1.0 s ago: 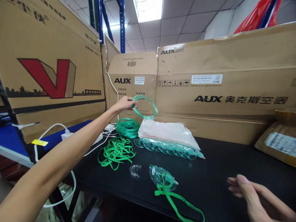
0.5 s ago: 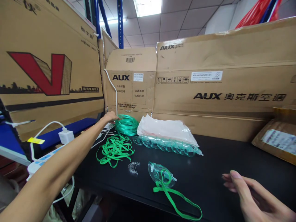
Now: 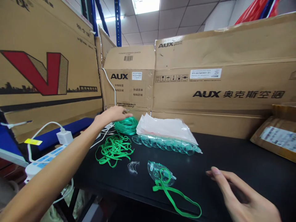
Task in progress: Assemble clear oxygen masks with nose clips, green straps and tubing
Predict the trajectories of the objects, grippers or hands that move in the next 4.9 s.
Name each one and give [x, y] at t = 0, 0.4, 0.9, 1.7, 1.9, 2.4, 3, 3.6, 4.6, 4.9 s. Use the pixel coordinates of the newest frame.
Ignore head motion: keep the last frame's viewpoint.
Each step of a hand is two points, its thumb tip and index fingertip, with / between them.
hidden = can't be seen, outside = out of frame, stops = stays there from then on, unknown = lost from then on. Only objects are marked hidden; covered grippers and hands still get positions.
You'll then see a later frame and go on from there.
clear oxygen mask: [161, 173] [169, 172] [182, 170] [188, 162] [191, 168] [192, 169] [194, 169] [196, 168] [206, 171] [196, 169]
green elastic strap: [175, 196] [176, 190] [174, 187] [179, 176] [180, 185] [169, 182] [170, 184] [173, 182] [172, 164] [178, 176]
left hand: [133, 117]/[128, 117] [165, 165]/[169, 163] [177, 157]/[188, 148] [188, 174]/[185, 172] [188, 178]/[185, 175] [174, 165]/[168, 168] [176, 163]/[172, 165] [182, 165]/[182, 169] [168, 149]/[168, 154] [172, 151]/[178, 152]
right hand: [208, 172]/[207, 177] [180, 168]/[176, 166] [186, 164]/[176, 160] [191, 160]/[186, 151] [184, 167]/[181, 156] [185, 166]/[184, 165] [187, 166]/[187, 163] [188, 164]/[191, 166] [198, 162]/[198, 168] [186, 164]/[189, 163]

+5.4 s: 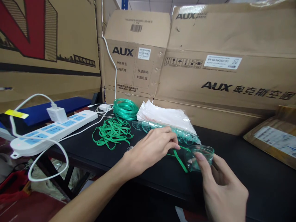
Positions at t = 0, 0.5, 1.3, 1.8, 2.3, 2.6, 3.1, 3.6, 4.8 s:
clear oxygen mask: [199, 158] [194, 156] [199, 157] [187, 157] [187, 158] [189, 159] [182, 159] [182, 157] [188, 159]
green elastic strap: [181, 158] [188, 166] [115, 127] [121, 131] hidden hidden hidden hidden hidden
metal nose clip: hidden hidden hidden hidden hidden [184, 154] [178, 152] [178, 151] [182, 154]
left hand: [180, 144]/[178, 148] [184, 148]/[181, 153] [124, 113]/[121, 113] [125, 121]/[127, 121] [142, 117]/[139, 120] [189, 156]/[184, 163] [182, 149]/[178, 158] [179, 150]/[180, 155] [182, 154]/[176, 153]
right hand: [194, 152]/[196, 151] [190, 155]/[192, 150] [194, 153]/[198, 151] [181, 157]/[182, 151] [178, 158]/[178, 150] [181, 159]/[179, 149] [179, 159]/[180, 151] [182, 157]/[180, 149] [184, 154]/[182, 151]

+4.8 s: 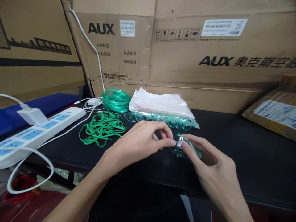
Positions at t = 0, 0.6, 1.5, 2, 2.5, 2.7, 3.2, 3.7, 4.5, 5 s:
clear oxygen mask: [186, 147] [186, 148] [187, 148] [190, 149] [190, 152] [188, 153] [186, 150] [184, 150] [183, 150] [230, 98]
metal nose clip: [179, 142] [178, 141] [182, 140] [184, 140] [181, 141] [180, 147] [175, 143] [174, 143] [130, 145] hidden
left hand: [179, 143]/[172, 143] [185, 144]/[178, 150] [184, 142]/[181, 149] [185, 143]/[182, 148] [186, 144]/[186, 140] [187, 156]/[188, 144] [178, 150]/[183, 139] [177, 150]/[182, 141] [135, 154]/[138, 145] [141, 148]/[144, 138]
right hand: [181, 142]/[180, 139] [179, 144]/[177, 135] [183, 143]/[183, 138] [185, 144]/[181, 137] [183, 141]/[183, 141] [185, 140]/[187, 143] [178, 150]/[180, 141] [177, 149]/[178, 144] [178, 146]/[179, 143] [216, 104]/[227, 91]

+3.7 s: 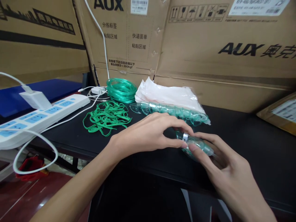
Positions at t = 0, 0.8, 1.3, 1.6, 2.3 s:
clear oxygen mask: [196, 146] [194, 146] [247, 94] [214, 111] [202, 118]
metal nose clip: [185, 138] [136, 137] hidden hidden hidden
left hand: [190, 145]/[196, 136] [141, 146]/[144, 137] [148, 140]/[151, 130] [181, 119]/[182, 110] [195, 118]/[193, 110]
right hand: [189, 144]/[189, 139] [190, 141]/[190, 138] [253, 93]/[268, 77] [221, 109]/[217, 103] [214, 120]/[202, 114]

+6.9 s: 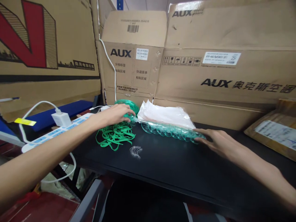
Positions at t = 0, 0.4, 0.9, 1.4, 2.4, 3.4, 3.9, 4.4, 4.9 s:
clear oxygen mask: [133, 120] [144, 129] [161, 157] [162, 158] [165, 156] [174, 160] stops
metal nose clip: hidden hidden hidden hidden [156, 152] [170, 149] [173, 153] [171, 155] [170, 158]
left hand: [131, 118]/[134, 115] [146, 131]/[147, 122] [151, 144]/[148, 146] [146, 146]/[143, 149] [157, 148]/[156, 152] [170, 145]/[177, 149] [171, 149]/[176, 150] [175, 153]/[172, 152] [174, 155]/[173, 152]

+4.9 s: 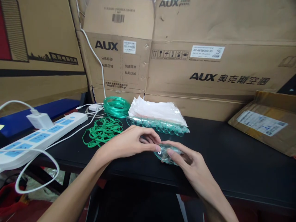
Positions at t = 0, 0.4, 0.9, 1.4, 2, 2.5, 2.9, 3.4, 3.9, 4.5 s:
clear oxygen mask: [167, 154] [168, 147] [169, 143] [171, 145] [171, 146] [173, 149] [174, 150] [174, 151] [174, 152] [173, 153]
metal nose clip: [160, 152] [159, 140] [165, 137] [166, 139] [166, 142] [168, 144] [169, 144] stops
left hand: [163, 149]/[162, 146] [160, 141]/[152, 145] [164, 141]/[163, 139] [164, 143]/[162, 142] [163, 142]/[165, 144] [163, 142]/[167, 144] [165, 143]/[167, 145] [168, 142]/[168, 144] [166, 144]/[167, 146] [168, 147]/[167, 147]
right hand: [166, 148]/[160, 142] [167, 149]/[163, 139] [171, 142]/[167, 132] [169, 145]/[171, 142] [169, 146]/[168, 139] [169, 148]/[170, 144] [170, 148]/[171, 144] [173, 144]/[172, 140] [172, 147]/[173, 146] [174, 145]/[168, 142]

